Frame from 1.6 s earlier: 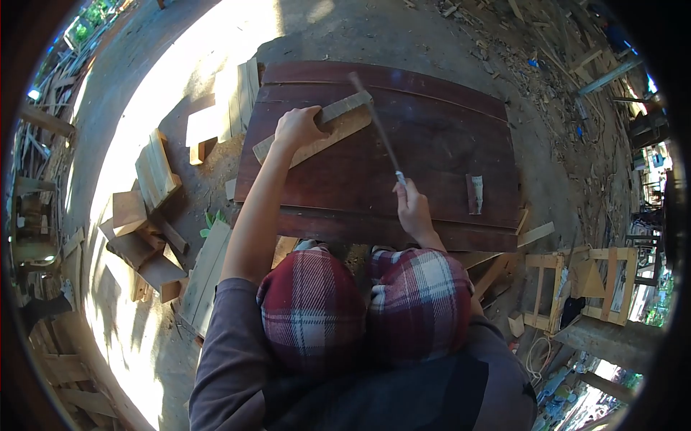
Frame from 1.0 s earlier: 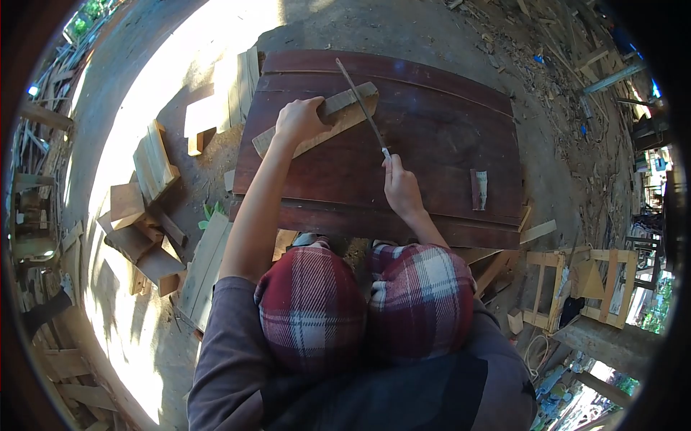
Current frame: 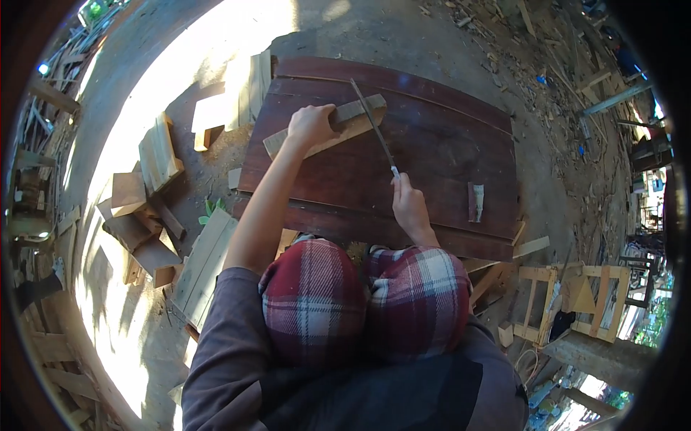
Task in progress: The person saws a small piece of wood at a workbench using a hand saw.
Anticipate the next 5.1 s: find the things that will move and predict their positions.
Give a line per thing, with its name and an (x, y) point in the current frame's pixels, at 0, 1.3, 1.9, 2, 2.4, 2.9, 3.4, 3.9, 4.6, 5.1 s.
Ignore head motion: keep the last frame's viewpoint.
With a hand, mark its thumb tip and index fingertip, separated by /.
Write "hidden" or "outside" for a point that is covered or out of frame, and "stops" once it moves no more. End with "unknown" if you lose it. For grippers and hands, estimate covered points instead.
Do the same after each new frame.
narrow hand saw with white handle: (378, 131) (382, 148) (386, 151) (388, 152) (377, 134) (385, 139) (384, 145) (373, 123) (379, 134) (381, 98)
right hand: (396, 180)/(397, 181) (397, 195)/(400, 196) (400, 196)/(402, 197) (403, 196)/(404, 197) (395, 178)/(398, 181) (401, 182)/(404, 185) (403, 188)/(406, 191) (394, 169)/(400, 173) (400, 179)/(405, 183) (393, 149)/(393, 156)

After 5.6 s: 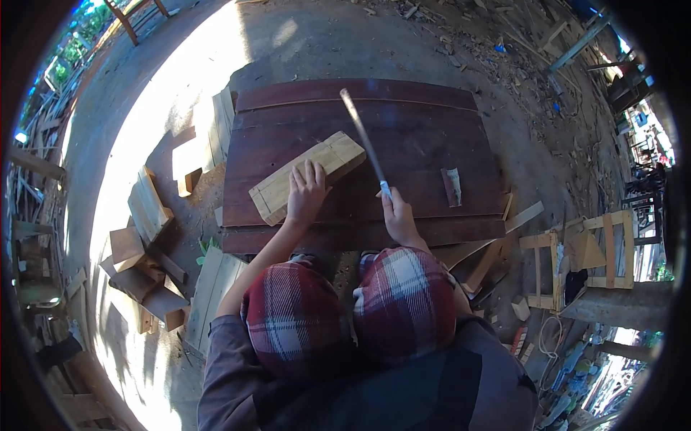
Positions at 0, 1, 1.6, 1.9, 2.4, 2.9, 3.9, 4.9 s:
narrow hand saw with white handle: (368, 144) (345, 170) (348, 175) (335, 157) (348, 171) (356, 180) (357, 181) (358, 175)
left hand: (329, 188)/(316, 163) (330, 192)/(302, 157) (326, 186)/(302, 155) (324, 187)/(310, 156) (325, 187)/(310, 156) (325, 188)/(312, 156) (324, 186)/(310, 156) (323, 190)/(303, 157)
right hand: (385, 193)/(382, 196) (368, 208)/(373, 208) (372, 215)/(378, 215) (362, 193)/(368, 193) (374, 207)/(379, 207) (380, 215)/(385, 214) stops

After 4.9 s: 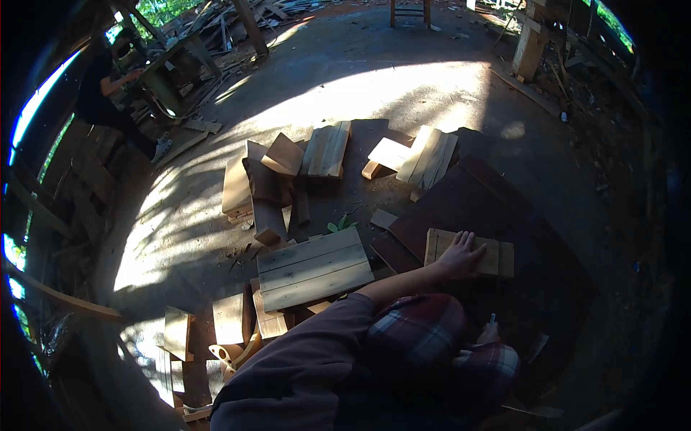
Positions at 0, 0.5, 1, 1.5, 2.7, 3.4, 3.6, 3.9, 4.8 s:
narrow hand saw with white handle: (498, 286) (500, 254) (498, 277) (497, 287) (496, 299) hidden hidden hidden hidden
left hand: (476, 275)/(485, 243) (477, 273)/(487, 242) (478, 274)/(488, 245) (477, 275)/(490, 247) (478, 275)/(489, 247) (478, 272)/(493, 253) (477, 282)/(493, 272) (477, 281)/(492, 274) (479, 273)/(490, 254)
right hand: (488, 325)/(488, 328) (493, 294)/(493, 297) (490, 312)/(490, 317) (488, 324)/(488, 329) (487, 341)/(486, 344) (510, 317)/(511, 316) (506, 309)/(508, 308) (505, 309)/(507, 308) (511, 341)/(512, 341)

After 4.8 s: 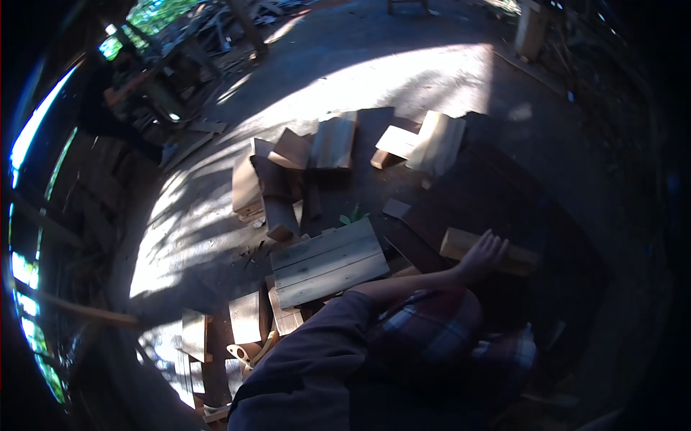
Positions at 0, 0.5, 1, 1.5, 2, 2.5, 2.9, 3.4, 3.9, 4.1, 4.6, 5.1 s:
narrow hand saw with white handle: hidden (533, 254) (529, 258) (528, 235) (530, 264) (528, 266) (526, 213) (531, 258) (528, 263) (530, 252) (528, 273) (527, 227)
small light wooden block: (489, 252) (496, 234) stops
left hand: (495, 260)/(506, 240) (502, 238)/(512, 221) (502, 238)/(511, 218) (501, 237)/(510, 219) (501, 237)/(511, 219) (498, 236)/(509, 218) (499, 236)/(506, 219) (495, 237)/(500, 220) (495, 231)/(500, 220) stops
right hand: (529, 329)/(530, 329) (528, 300)/(528, 300) (524, 305)/(525, 304) (526, 282)/(527, 285) (526, 309)/(527, 307) (523, 312)/(523, 312) (524, 260)/(525, 261) (528, 306)/(528, 307) (521, 310)/(522, 311) (527, 297)/(527, 299) (521, 316)/(520, 318) (522, 274)/(523, 276)

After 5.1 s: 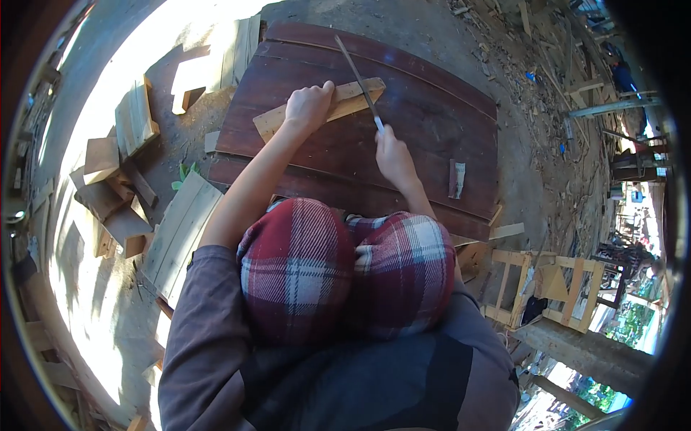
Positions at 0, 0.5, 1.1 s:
narrow hand saw with white handle: (362, 85) (355, 71) (362, 84)
right hand: (380, 136)/(383, 138) (375, 119)/(379, 121) (380, 132)/(384, 135)

